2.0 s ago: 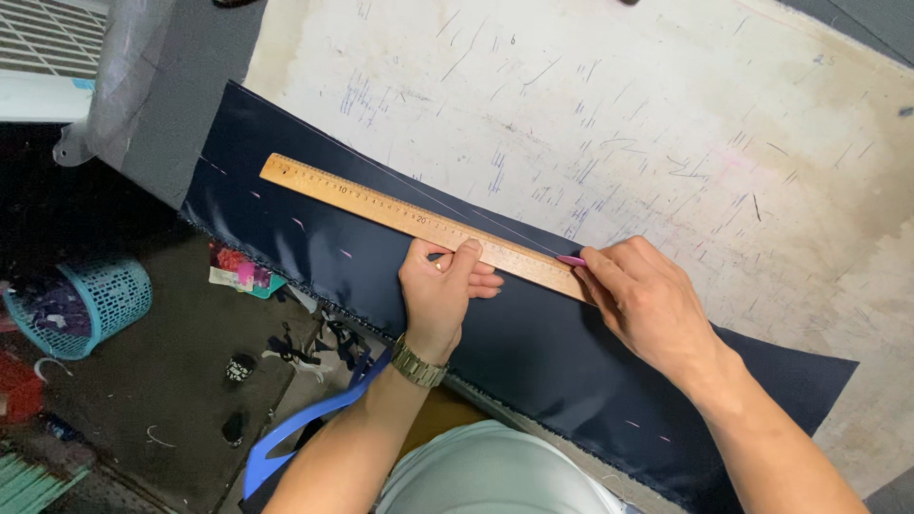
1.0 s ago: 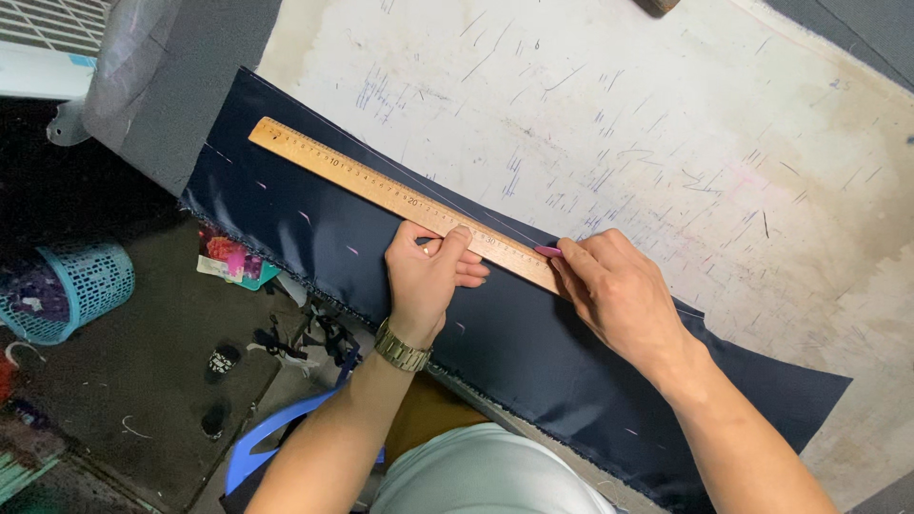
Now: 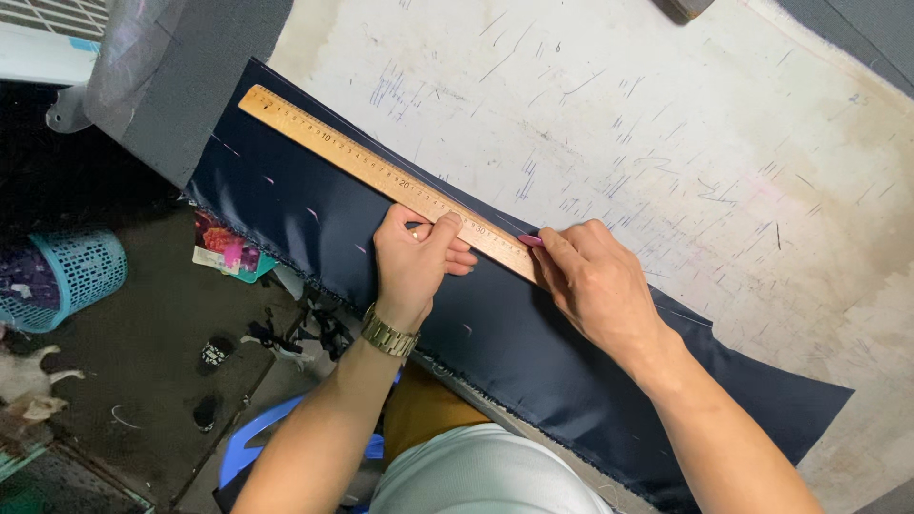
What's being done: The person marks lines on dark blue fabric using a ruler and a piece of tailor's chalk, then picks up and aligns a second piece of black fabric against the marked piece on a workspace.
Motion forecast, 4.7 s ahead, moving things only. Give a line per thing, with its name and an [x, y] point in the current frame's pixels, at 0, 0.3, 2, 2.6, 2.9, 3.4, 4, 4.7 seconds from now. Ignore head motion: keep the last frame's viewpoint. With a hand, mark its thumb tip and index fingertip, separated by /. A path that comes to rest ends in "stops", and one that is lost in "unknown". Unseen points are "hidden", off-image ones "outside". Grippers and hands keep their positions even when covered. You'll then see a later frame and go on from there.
wooden ruler: [440, 211] [438, 210] [167, 65] [214, 33] stops
pink tailor's chalk: [531, 240] [509, 227] [826, 474] outside stops
dark blue fabric piece: [507, 314] [507, 314] [507, 314] [546, 358] [544, 352] [568, 332] [647, 376] hidden
left hand: [455, 218]/[440, 220] [455, 216]/[441, 219] [160, 85]/[162, 62] [347, 145]/[363, 97] [342, 141]/[335, 138] [357, 127]/[350, 116] [486, 326]/[491, 329] [421, 456]/[421, 449]
right hand: [538, 248]/[541, 242] [518, 237]/[521, 230] [832, 474]/[844, 478] [815, 402]/[876, 416] [802, 408]/[846, 400] [834, 390]/[885, 385] [676, 484]/[696, 501] [365, 448]/[365, 441]

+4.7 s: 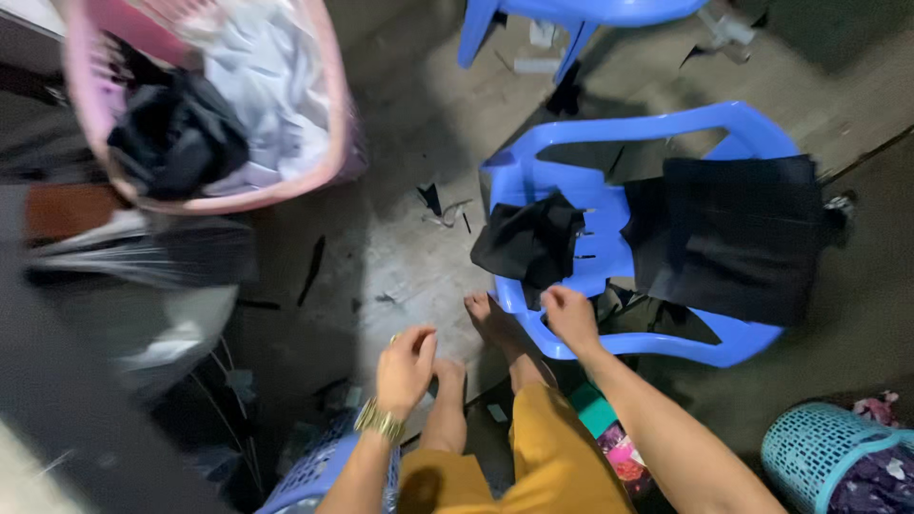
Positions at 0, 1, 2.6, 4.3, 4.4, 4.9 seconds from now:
bundle of black fabric: [531, 240] [654, 277] hidden outside outside outside
left hand: [431, 334]/[434, 330] [513, 287]/[514, 290] outside outside outside outside
right hand: [541, 295]/[540, 296] [769, 338]/[772, 344] unknown

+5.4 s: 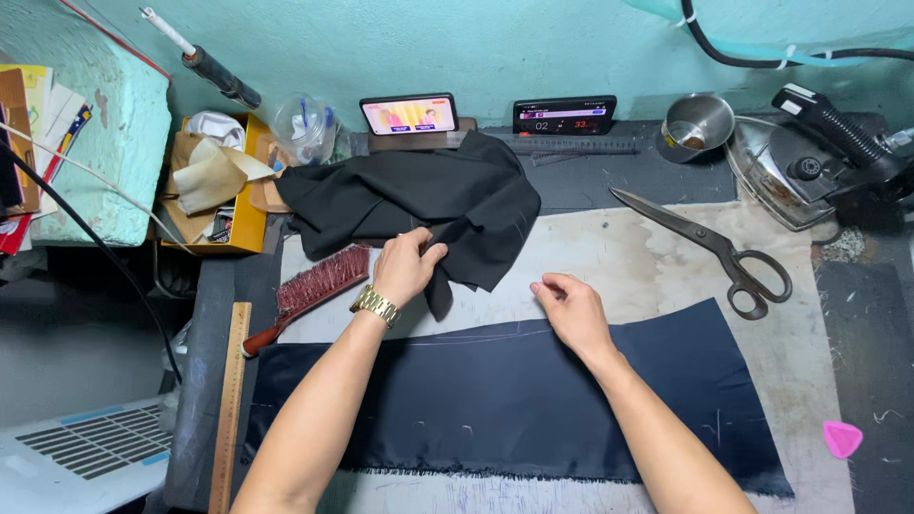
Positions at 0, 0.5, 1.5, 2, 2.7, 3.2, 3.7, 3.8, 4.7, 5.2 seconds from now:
black fabric piece with curved cutouts: hidden hidden [488, 183] [470, 164] [634, 221] outside outside [565, 512] [529, 450] [532, 449]
bundle of black fabric: [443, 200] [437, 191] [367, 201] [374, 256] [377, 264] [493, 258] stops
left hand: [442, 250]/[433, 254] [489, 244]/[477, 239] [484, 198]/[489, 192] outside [477, 306]/[489, 314] [511, 280]/[517, 242] outside [325, 513]/outside [314, 465]/[311, 440] [294, 444]/[273, 430]
right hand: [533, 287]/[540, 280] [524, 207]/[541, 189] [501, 196]/[485, 142] [582, 132]/[572, 135] [693, 2]/[710, 66] [650, 434]/[616, 456] outside/[733, 501] outside/[796, 476] [690, 508]/[686, 464] [717, 482]/[751, 470]

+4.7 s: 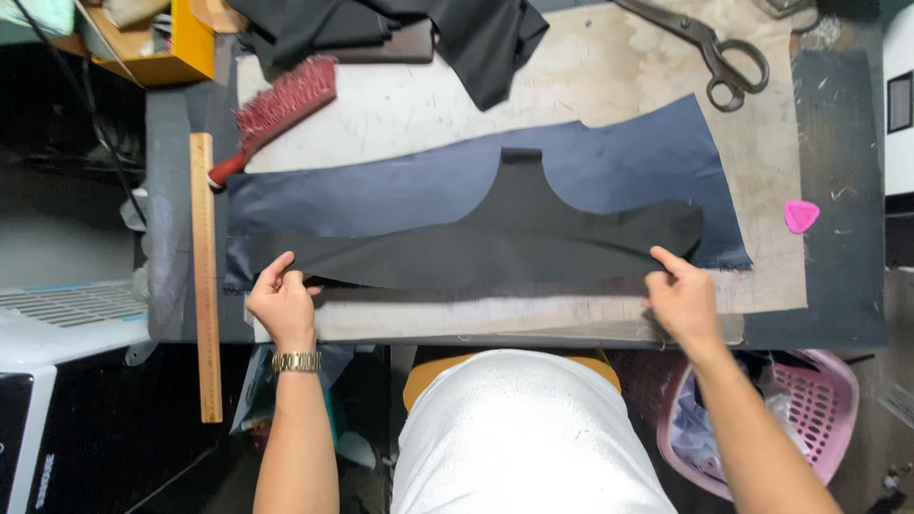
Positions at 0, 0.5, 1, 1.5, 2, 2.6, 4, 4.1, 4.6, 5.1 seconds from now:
black fabric piece with curved cutouts: [507, 246] [509, 253] [502, 264] [502, 257] [524, 263] [531, 256] [507, 260] [509, 263] [522, 255] [523, 255]
left hand: [294, 277]/[289, 255] [272, 270]/[249, 257] [263, 276]/[249, 267] [269, 275]/[252, 262] [251, 266]/[214, 257] [258, 269]/[232, 260] [262, 272]/[239, 263] [267, 272]/[241, 262] [265, 267]/[243, 259] [252, 264]/[233, 257]
right hand: [654, 283]/[653, 249] [679, 264]/[710, 254] [669, 276]/[700, 269] [672, 274]/[701, 272] [674, 278]/[702, 276] [683, 284]/[677, 312] [677, 272]/[702, 271] [676, 275]/[703, 272] [652, 271]/[661, 265] [649, 272]/[656, 268]

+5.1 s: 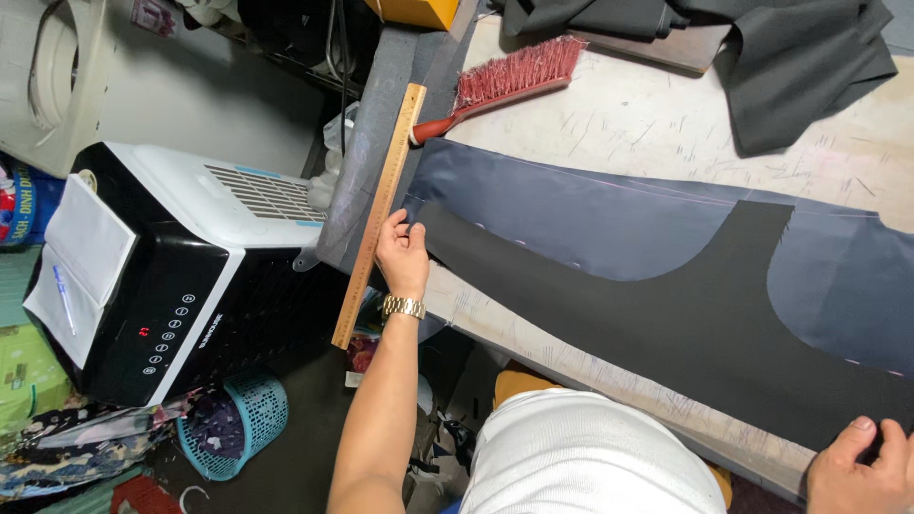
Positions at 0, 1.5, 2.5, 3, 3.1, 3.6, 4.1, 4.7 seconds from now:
wooden ruler: [377, 217] [377, 217] [377, 220] [367, 242] [357, 261] [428, 293] [512, 260] [512, 255]
pink tailor's chalk: hidden hidden outside outside outside [884, 228] [571, 152] [572, 142]
black fabric piece with curved cutouts: [707, 336] [703, 333] [697, 314] stops
left hand: [418, 225]/[404, 212] [417, 232]/[406, 219] [386, 246]/[371, 232] [366, 266]/[361, 265] [363, 284]/[360, 286] [408, 285]/[413, 289] [482, 243]/[475, 249] [486, 238]/[480, 245]
right hand: [868, 422]/[881, 422] [872, 422]/[875, 427] outside outside outside [878, 226]/[884, 233] [584, 154]/[584, 158] [584, 146]/[587, 154]

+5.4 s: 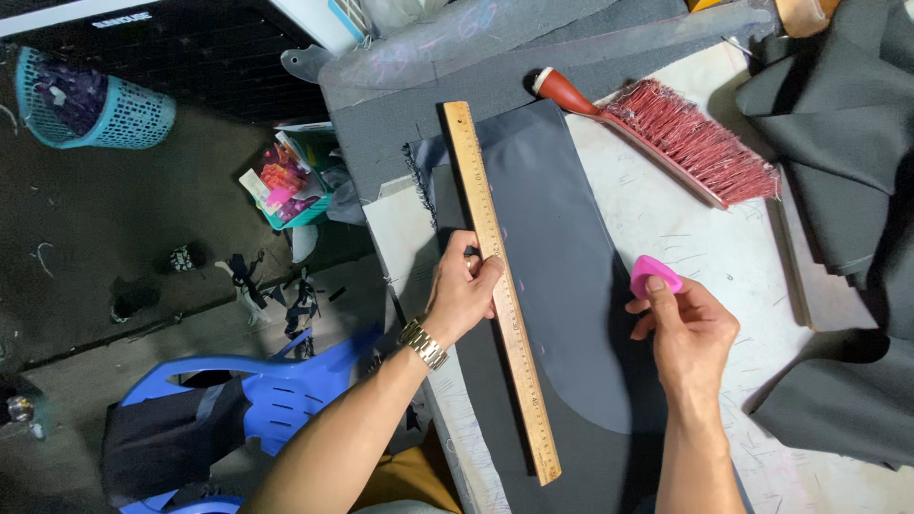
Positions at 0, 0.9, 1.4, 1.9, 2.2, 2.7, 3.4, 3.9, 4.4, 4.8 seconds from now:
wooden ruler: [501, 288] [502, 286] [501, 285] [505, 287] [508, 288] [506, 291] [512, 334] [521, 338] stops
pink tailor's chalk: [654, 277] [641, 268] [633, 263] [528, 166] [490, 118] [496, 169] [660, 370] [572, 318] [526, 274] [561, 367]
left hand: [495, 261]/[489, 252] [498, 262]/[490, 254] [498, 260]/[491, 252] [499, 258]/[493, 253] [499, 258]/[493, 252] [495, 260]/[493, 250] [508, 308]/[496, 303] [516, 308]/[507, 299] [514, 306]/[506, 298] [519, 313]/[507, 305]
right hand: [651, 276]/[649, 279] [639, 267]/[634, 273] [631, 261]/[627, 265] [523, 166]/[523, 169] [491, 125]/[497, 140] [495, 191]/[501, 184] [664, 375]/[657, 371] [567, 321]/[570, 312] [521, 284]/[525, 273] [564, 376]/[560, 366]

